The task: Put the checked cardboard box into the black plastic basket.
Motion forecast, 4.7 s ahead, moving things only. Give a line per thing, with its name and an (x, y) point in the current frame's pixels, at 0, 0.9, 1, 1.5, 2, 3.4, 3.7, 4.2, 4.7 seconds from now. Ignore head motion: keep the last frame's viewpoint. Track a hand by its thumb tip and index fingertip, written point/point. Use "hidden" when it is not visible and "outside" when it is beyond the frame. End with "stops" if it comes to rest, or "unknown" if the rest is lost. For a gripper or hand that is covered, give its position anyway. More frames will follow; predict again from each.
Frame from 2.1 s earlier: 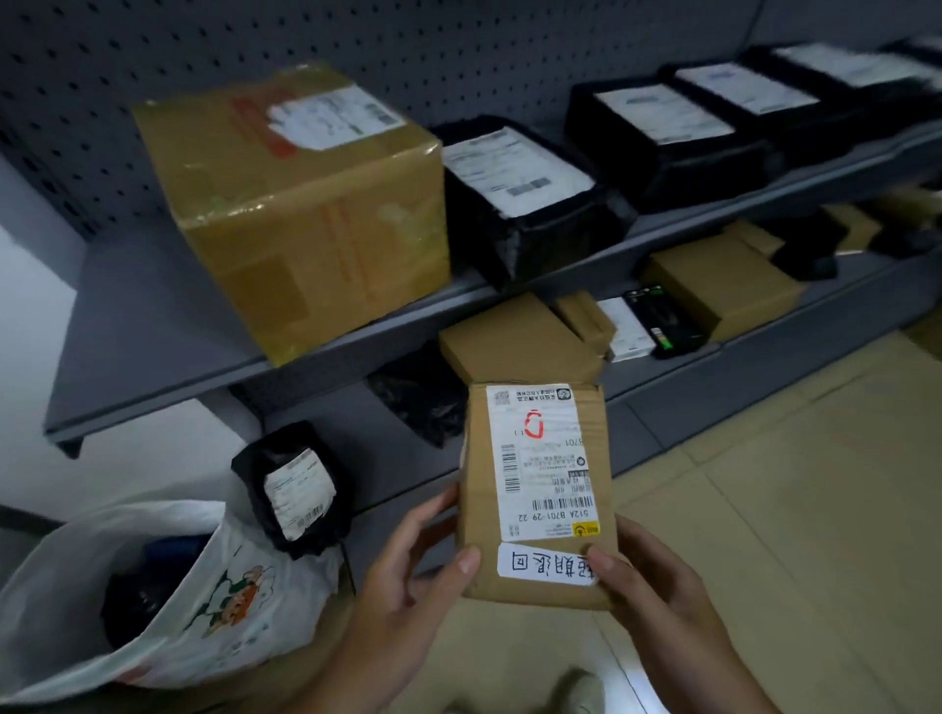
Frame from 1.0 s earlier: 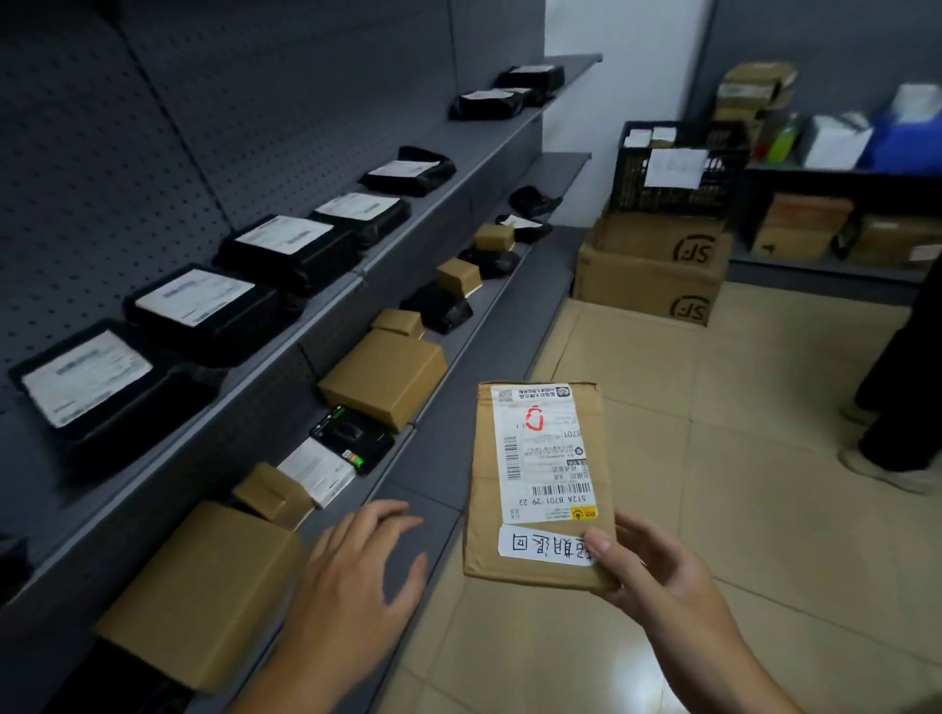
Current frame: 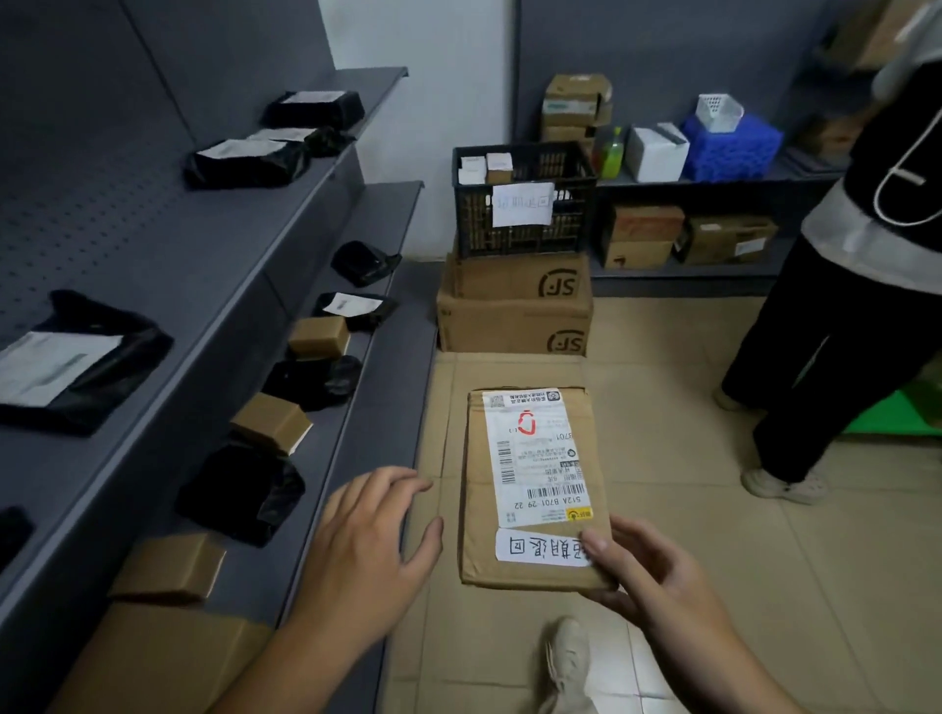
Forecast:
small cardboard box with red mark on label: (534, 487) (554, 192) (545, 178) (531, 133) (528, 133) (489, 126) (485, 127) (483, 124) (484, 117)
left hand: (434, 524)/(429, 493) (507, 225)/(502, 225) (500, 209)/(495, 210) (496, 158)/(493, 163) (501, 134)/(498, 139) (471, 135)/(464, 129) (470, 138)/(461, 132) (471, 135)/(461, 126) (483, 129)/(478, 124)
right hand: (590, 564)/(575, 519) (577, 199)/(573, 231) (564, 184)/(563, 214) (545, 134)/(547, 164) (542, 143)/(543, 148) (504, 122)/(511, 132) (501, 119)/(508, 133) (500, 124)/(505, 131) (494, 126)/(496, 118)

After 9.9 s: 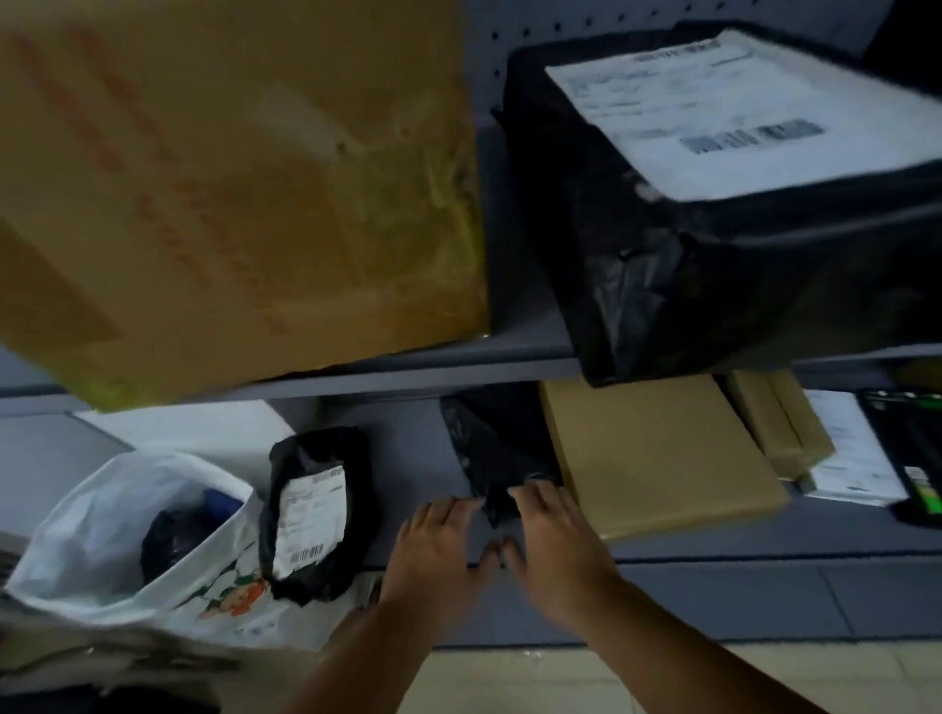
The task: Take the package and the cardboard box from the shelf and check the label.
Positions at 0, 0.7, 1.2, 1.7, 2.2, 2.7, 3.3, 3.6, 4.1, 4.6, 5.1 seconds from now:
black plastic package with white label: (500, 439) (500, 439) (491, 444) (476, 459) (431, 473) (445, 494) (448, 481) (449, 479) (471, 488) (489, 485) (489, 485)
left hand: (500, 536)/(483, 492) (478, 514)/(476, 479) (481, 500)/(469, 464) (468, 516)/(453, 471) (441, 469)/(453, 480) (442, 505)/(442, 498) (429, 525)/(442, 517) (431, 540)/(430, 500) (451, 514)/(441, 486) (516, 536)/(503, 484) (599, 554)/(563, 498)
right hand: (500, 533)/(510, 478) (490, 539)/(507, 482) (496, 487)/(523, 451) (494, 496)/(511, 466) (443, 537)/(438, 492) (480, 518)/(497, 489) (499, 540)/(516, 493) (506, 554)/(523, 505) (496, 524)/(509, 491) (601, 525)/(603, 489) (760, 524)/(798, 478)

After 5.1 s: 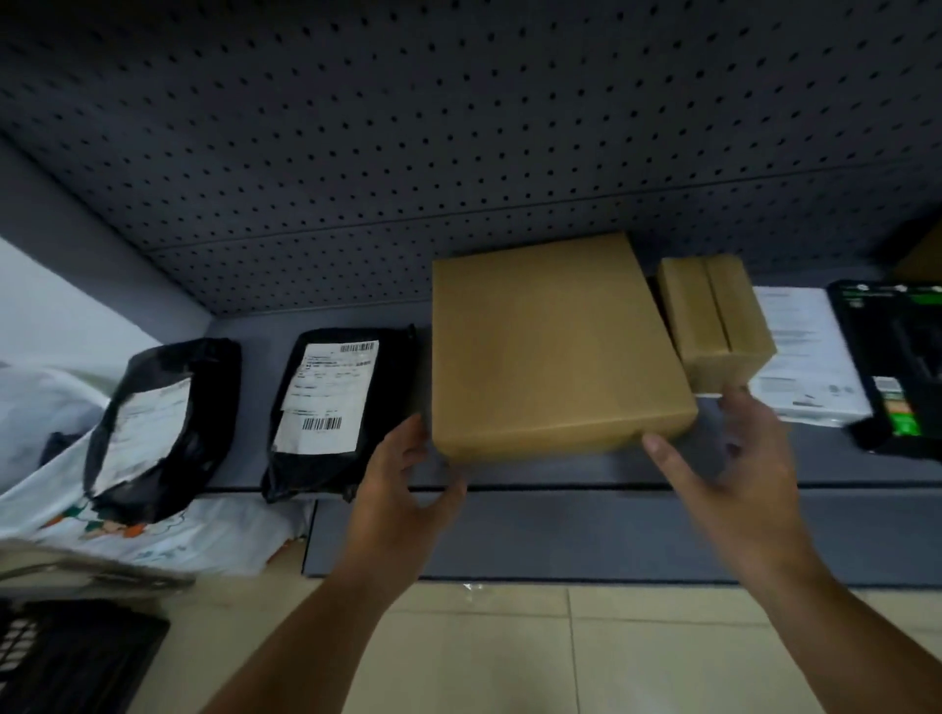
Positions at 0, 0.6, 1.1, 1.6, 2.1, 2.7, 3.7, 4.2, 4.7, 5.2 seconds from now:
large flat cardboard box: (556, 349) (544, 347) (533, 329) (538, 358) (555, 451) outside hidden hidden hidden hidden
left hand: (459, 487)/(422, 420) (431, 480)/(408, 412) (381, 434)/(358, 351) (365, 416)/(336, 345) (401, 480)/(352, 373) (384, 689)/(386, 506) unknown
right hand: (651, 443)/(718, 387) (601, 459)/(661, 371) (613, 384)/(668, 309) (640, 275)/(677, 244) (679, 316)/(697, 286) outside unknown

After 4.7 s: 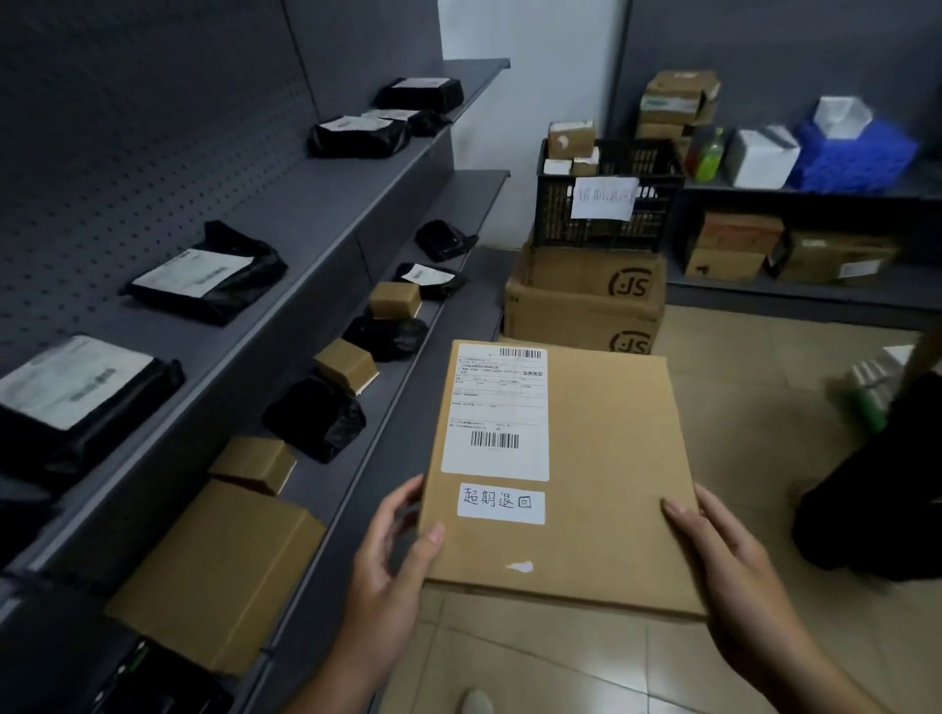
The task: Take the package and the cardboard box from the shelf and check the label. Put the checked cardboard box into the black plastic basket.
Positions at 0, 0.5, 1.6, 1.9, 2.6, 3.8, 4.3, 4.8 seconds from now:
large flat cardboard box: (559, 476) (558, 321) (650, 171) (653, 136) (658, 114) (637, 151) (635, 159) (644, 137)
left hand: (439, 539)/(428, 482) (468, 337)/(464, 311) (601, 172)/(593, 174) (607, 142)/(602, 138) (622, 125)/(616, 118) (608, 163)/(602, 157) (617, 179)/(602, 172) (624, 137)/(617, 138)
right hand: (666, 506)/(661, 481) (641, 367)/(646, 348) (694, 185)/(699, 185) (691, 144)/(695, 142) (691, 115)/(694, 116) (654, 158)/(677, 154) (642, 168)/(674, 157) (633, 145)/(641, 132)

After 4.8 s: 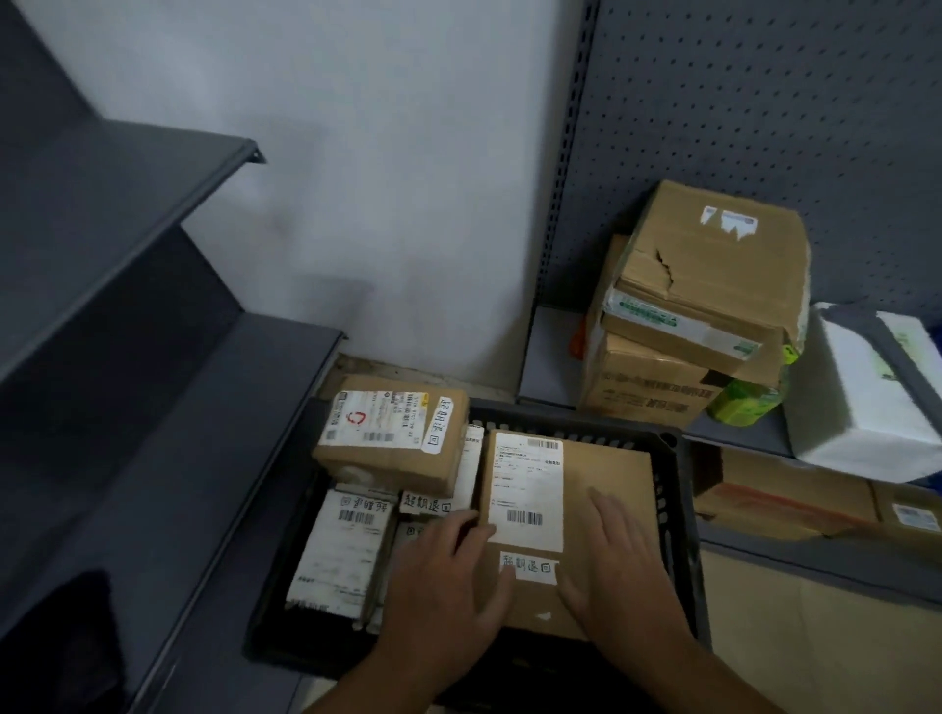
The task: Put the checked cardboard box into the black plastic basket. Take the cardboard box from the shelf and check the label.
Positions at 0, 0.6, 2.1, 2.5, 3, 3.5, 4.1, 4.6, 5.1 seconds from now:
left hand: (513, 574)/(499, 532) outside unknown
right hand: (547, 568)/(579, 488) (441, 710)/(418, 637) unknown

